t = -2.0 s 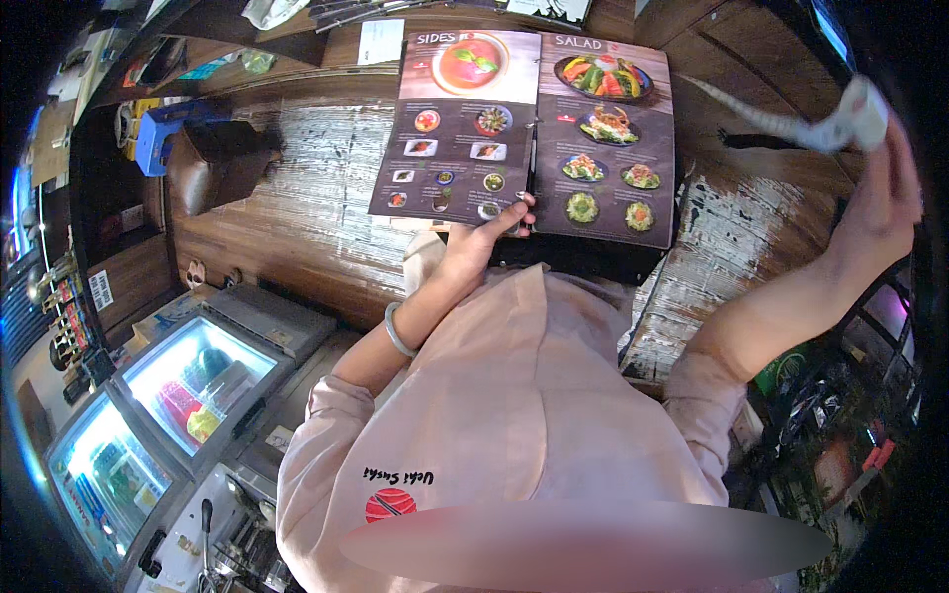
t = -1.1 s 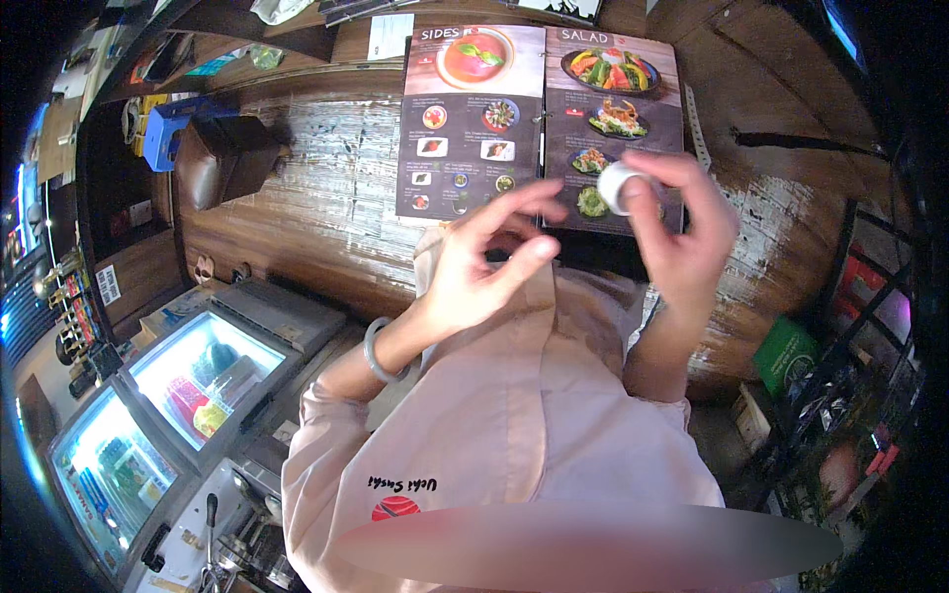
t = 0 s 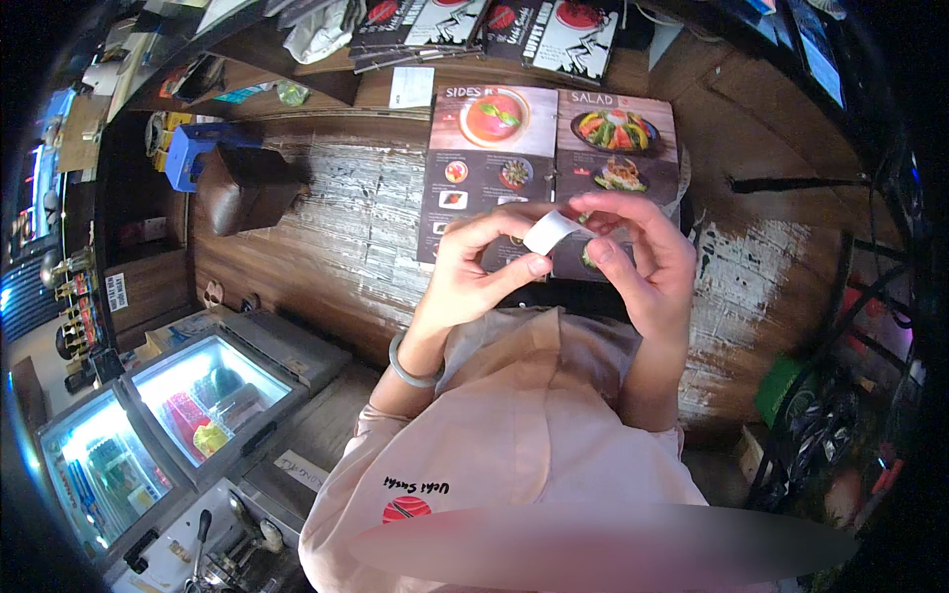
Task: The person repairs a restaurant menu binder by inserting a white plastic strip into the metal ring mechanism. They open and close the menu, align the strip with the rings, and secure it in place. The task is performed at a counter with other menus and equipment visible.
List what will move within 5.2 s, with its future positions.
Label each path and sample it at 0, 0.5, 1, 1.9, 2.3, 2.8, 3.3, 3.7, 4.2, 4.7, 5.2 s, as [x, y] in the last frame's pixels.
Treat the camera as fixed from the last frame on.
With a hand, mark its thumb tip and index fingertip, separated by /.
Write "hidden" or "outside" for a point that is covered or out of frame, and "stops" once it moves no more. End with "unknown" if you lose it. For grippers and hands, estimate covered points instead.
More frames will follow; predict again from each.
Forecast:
white sticker strip roll: [553, 231] [222, 204] [61, 409] [481, 174] [491, 182] [516, 130] [536, 120] [534, 119] [535, 113] [550, 109] [542, 103]
left hand: [550, 265]/[547, 244] [199, 253]/[216, 202] [56, 424]/[42, 384] [493, 212]/[478, 187] [485, 209]/[462, 157] [508, 155]/[502, 111] [525, 137]/[533, 108] [507, 134]/[506, 111] [485, 132]/[487, 121] [492, 153]/[501, 141] [491, 148]/[497, 137]
right hand: [590, 246]/[590, 203] [608, 208]/[639, 155] [508, 121]/[503, 88] [493, 209]/[520, 123] [518, 202]/[531, 139] [558, 140]/[557, 76] [568, 132]/[577, 74] [581, 131]/[592, 87] [587, 115]/[596, 75] [583, 88]/[582, 67] [569, 80]/[560, 63]

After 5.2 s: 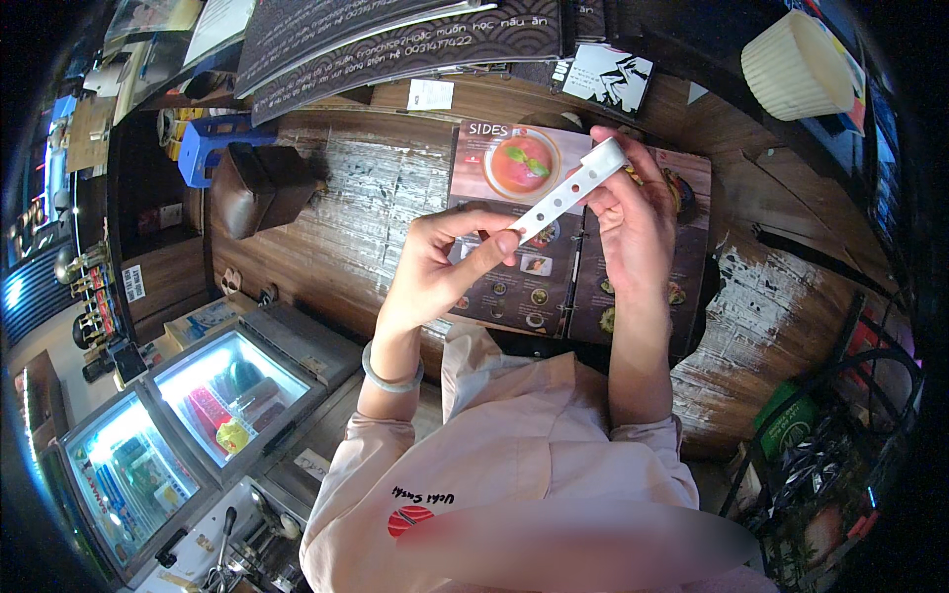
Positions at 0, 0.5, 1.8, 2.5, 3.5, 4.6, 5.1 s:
white sticker strip roll: [572, 190] [567, 189] [560, 189] [574, 190] [565, 207] [557, 215] [327, 188]
left hand: [512, 245]/[519, 227] [498, 237]/[506, 227] [548, 209]/[535, 171] [547, 228]/[541, 223] [548, 236]/[544, 212] [553, 251]/[543, 224] [302, 232]/[298, 199]
right hand: [605, 161]/[598, 133] [595, 162]/[584, 145] [569, 180]/[571, 153] [582, 167]/[587, 150] [547, 207]/[563, 168] [557, 212]/[561, 202] [572, 241]/[573, 223]

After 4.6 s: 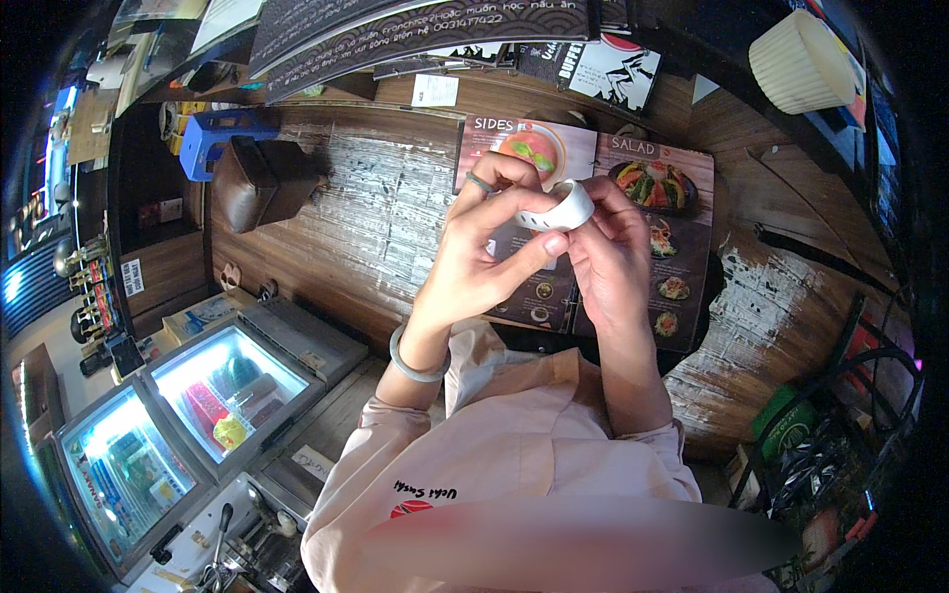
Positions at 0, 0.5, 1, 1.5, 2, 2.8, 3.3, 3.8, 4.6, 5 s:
white sticker strip roll: [564, 208] [337, 169] outside outside outside outside [357, 88] hidden hidden hidden
ring-bound sushi menu: [575, 249] [575, 249] [575, 249] [575, 249] [575, 249] [575, 249] [575, 249] [585, 222] [584, 235] [583, 242]
left hand: [562, 241]/[552, 215] [313, 206]/[310, 174] outside outside outside outside [239, 173]/[242, 174] [472, 264]/[442, 230] [468, 270]/[456, 258] [462, 266]/[461, 254]
right hand: [566, 203]/[570, 193] [579, 234]/[580, 216] [614, 252]/[614, 243] [632, 252]/[632, 243] [612, 248]/[612, 240] [630, 244]/[628, 239] [693, 241]/[693, 227] [659, 217]/[655, 202] [581, 303]/[566, 276] [584, 303]/[576, 288]

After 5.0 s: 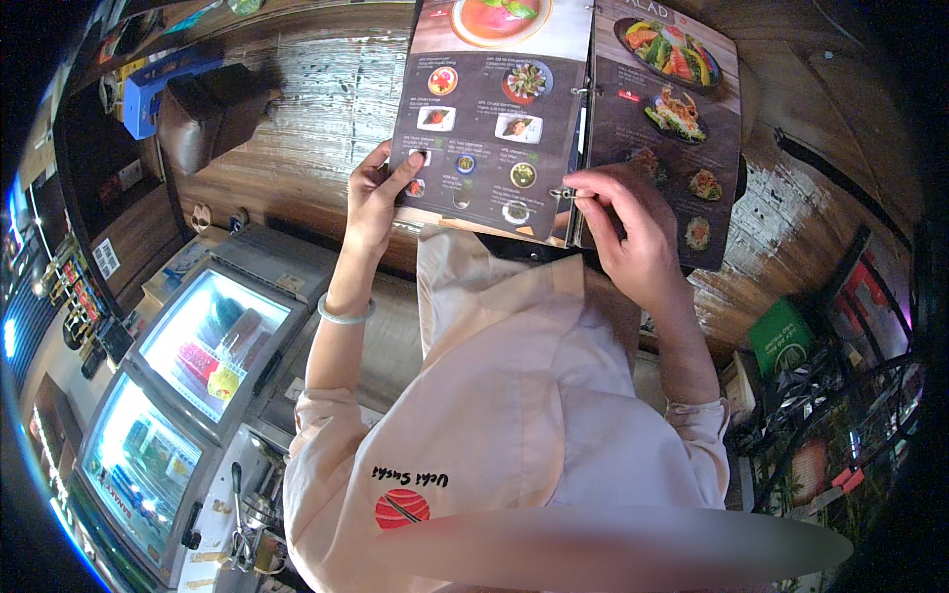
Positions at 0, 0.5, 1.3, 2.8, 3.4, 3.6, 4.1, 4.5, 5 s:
ring-bound sushi menu: [581, 119] [584, 125] [598, 150] [639, 144] [622, 147] stops
left hand: [420, 158]/[420, 144] [380, 163]/[413, 149] [522, 258]/[535, 207] [509, 191]/[512, 179] [507, 194]/[505, 187] [498, 187]/[501, 179] [499, 188]/[504, 179] [510, 192]/[506, 184] [512, 195]/[511, 184]
right hand: [584, 200]/[573, 181] [590, 198]/[590, 186] [552, 219]/[552, 203] [681, 209]/[684, 187] [683, 198]/[683, 169] [671, 204]/[673, 177] [675, 208]/[683, 180] [677, 196]/[691, 167] [680, 196]/[700, 163]

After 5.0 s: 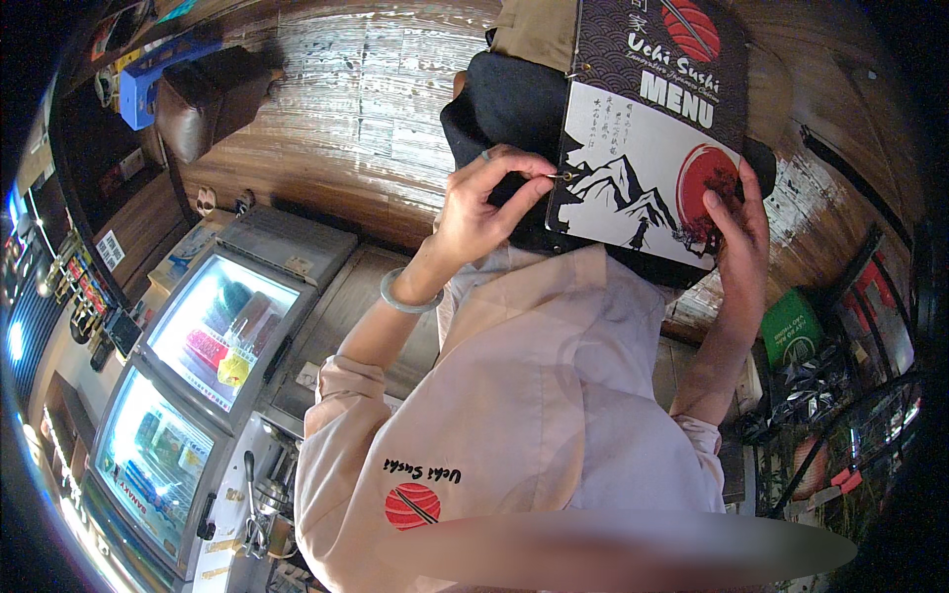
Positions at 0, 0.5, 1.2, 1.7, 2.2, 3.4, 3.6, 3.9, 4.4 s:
ring-bound sushi menu: [655, 130] [653, 128] [654, 125] [652, 116] [653, 118] [675, 67] [713, 59] [716, 116] [712, 106]
left hand: [543, 183]/[543, 172] [533, 173]/[536, 166] [531, 176]/[533, 167] [541, 172]/[538, 165] [538, 176]/[536, 165] [660, 141]/[649, 130] [712, 192]/[709, 183] [708, 266]/[706, 257] [681, 233]/[680, 219]
right hand: [710, 191]/[729, 157] [702, 193]/[725, 161] [723, 181]/[756, 162] [568, 178]/[558, 132] [570, 184]/[561, 126] [711, 172]/[766, 75] [750, 205]/[807, 110] [735, 291]/[812, 196] [680, 336]/[788, 231]

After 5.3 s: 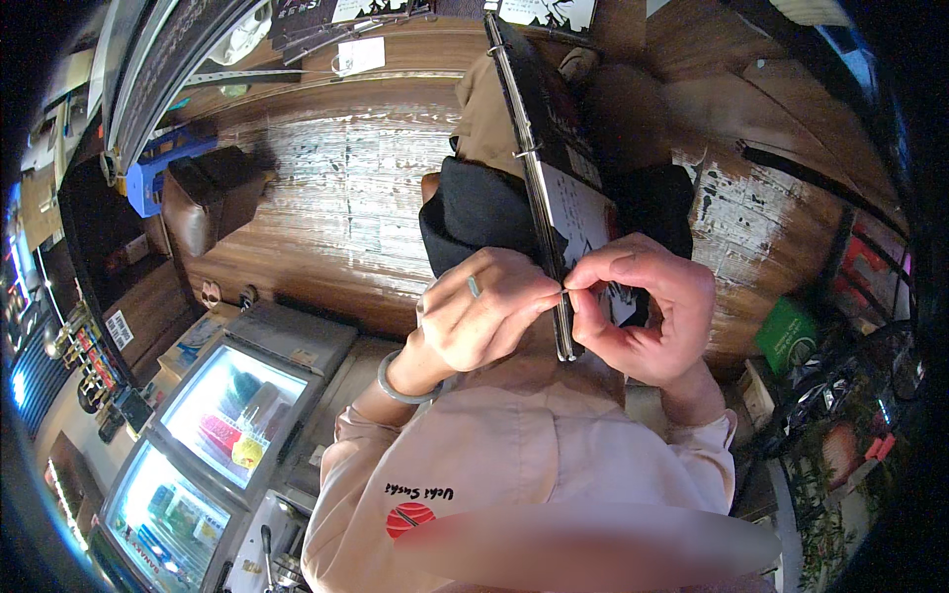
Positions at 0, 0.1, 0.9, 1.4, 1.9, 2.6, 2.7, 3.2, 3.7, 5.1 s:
ring-bound sushi menu: [555, 181] [554, 183] [552, 180] [562, 175] [561, 214] [557, 235] [556, 235] [554, 224] [555, 227] [570, 194]
left hand: [554, 294]/[545, 279] [552, 293]/[546, 280] [541, 277]/[535, 271] [555, 269]/[543, 268] [554, 364]/[542, 358] [546, 376]/[542, 365] [544, 375]/[541, 361] [533, 363]/[543, 349] [534, 361]/[543, 349] [559, 280]/[553, 273]
right hand: [577, 294]/[603, 253] [573, 292]/[598, 256] [551, 291]/[611, 265] [569, 285]/[643, 259] [572, 362]/[578, 340] [561, 388]/[569, 350] [559, 386]/[567, 348] [554, 376]/[564, 338] [553, 366]/[565, 338] [602, 304]/[605, 288]

